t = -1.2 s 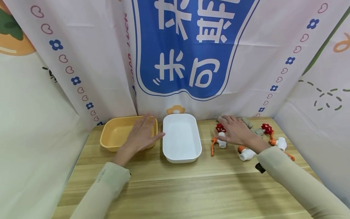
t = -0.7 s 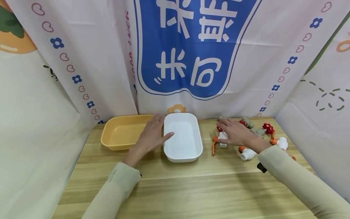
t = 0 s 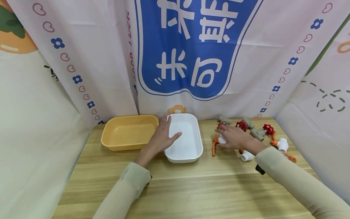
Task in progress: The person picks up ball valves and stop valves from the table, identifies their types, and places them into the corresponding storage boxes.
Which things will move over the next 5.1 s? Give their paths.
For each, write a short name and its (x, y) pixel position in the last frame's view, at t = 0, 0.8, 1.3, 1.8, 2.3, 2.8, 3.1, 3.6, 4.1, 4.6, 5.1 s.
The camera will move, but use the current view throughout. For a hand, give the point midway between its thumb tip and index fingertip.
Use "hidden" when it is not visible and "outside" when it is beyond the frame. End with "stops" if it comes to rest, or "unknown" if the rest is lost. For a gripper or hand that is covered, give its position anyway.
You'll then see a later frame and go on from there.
white ball valve with orange handle: (221, 140) (221, 140) (220, 141) (220, 141) (222, 140) (221, 135) (220, 131) (215, 126) (207, 123) (200, 121) (193, 121)
right hand: (211, 138) (211, 139) (211, 142) (211, 143) (213, 141) (214, 136) (213, 134) (208, 129) (200, 125) (191, 123) (185, 123)

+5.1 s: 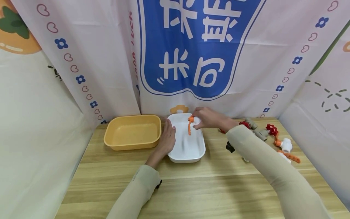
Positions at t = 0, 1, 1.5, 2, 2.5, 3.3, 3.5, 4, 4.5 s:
white ball valve with orange handle: (195, 120) (185, 120) (182, 122) (180, 124) (177, 126) stops
right hand: (187, 123) (178, 123) (175, 126) (173, 128) (170, 129) (171, 125) (173, 125) (178, 124) (185, 124)

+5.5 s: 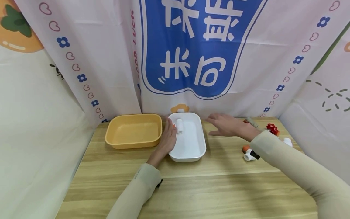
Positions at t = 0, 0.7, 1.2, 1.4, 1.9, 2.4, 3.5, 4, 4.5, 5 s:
white ball valve with orange handle: (249, 155) (249, 155) (249, 155) (249, 155) (249, 155) (249, 155) (249, 155) (244, 149) (240, 147) (239, 146)
right hand: (202, 128) (214, 134) (223, 139) (226, 141) (233, 146) (237, 152) (237, 154) (237, 154) (236, 150) (237, 147)

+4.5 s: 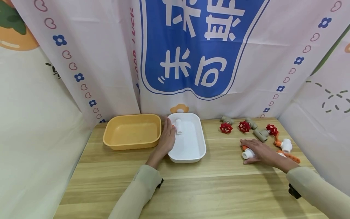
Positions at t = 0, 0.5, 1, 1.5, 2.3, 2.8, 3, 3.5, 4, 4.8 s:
white ball valve with orange handle: (249, 153) (248, 150) (245, 146) (243, 145) (240, 145) (237, 142) (235, 142) (233, 140) (229, 138) (221, 132)
right hand: (236, 151) (237, 148) (235, 144) (233, 144) (232, 144) (228, 142) (227, 141) (225, 139) (221, 136) (214, 132)

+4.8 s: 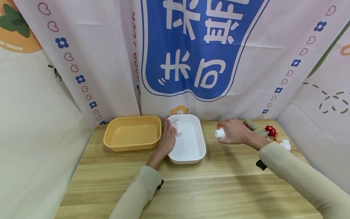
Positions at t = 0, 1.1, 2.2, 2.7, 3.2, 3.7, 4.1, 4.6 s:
white ball valve with orange handle: (221, 133) (209, 130) (198, 126) (192, 124) (188, 125) (186, 126) (185, 127) (189, 138)
right hand: (214, 133) (201, 131) (188, 127) (184, 126) (180, 128) (178, 128) stops

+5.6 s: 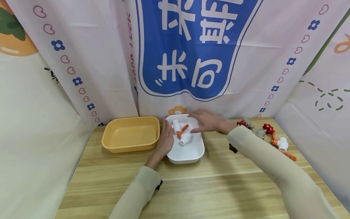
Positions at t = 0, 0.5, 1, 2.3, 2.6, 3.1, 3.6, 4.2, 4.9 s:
right hand: (184, 125) (193, 125) (202, 127) (229, 132) (237, 133) (248, 140) (254, 147) (255, 152) (256, 154)

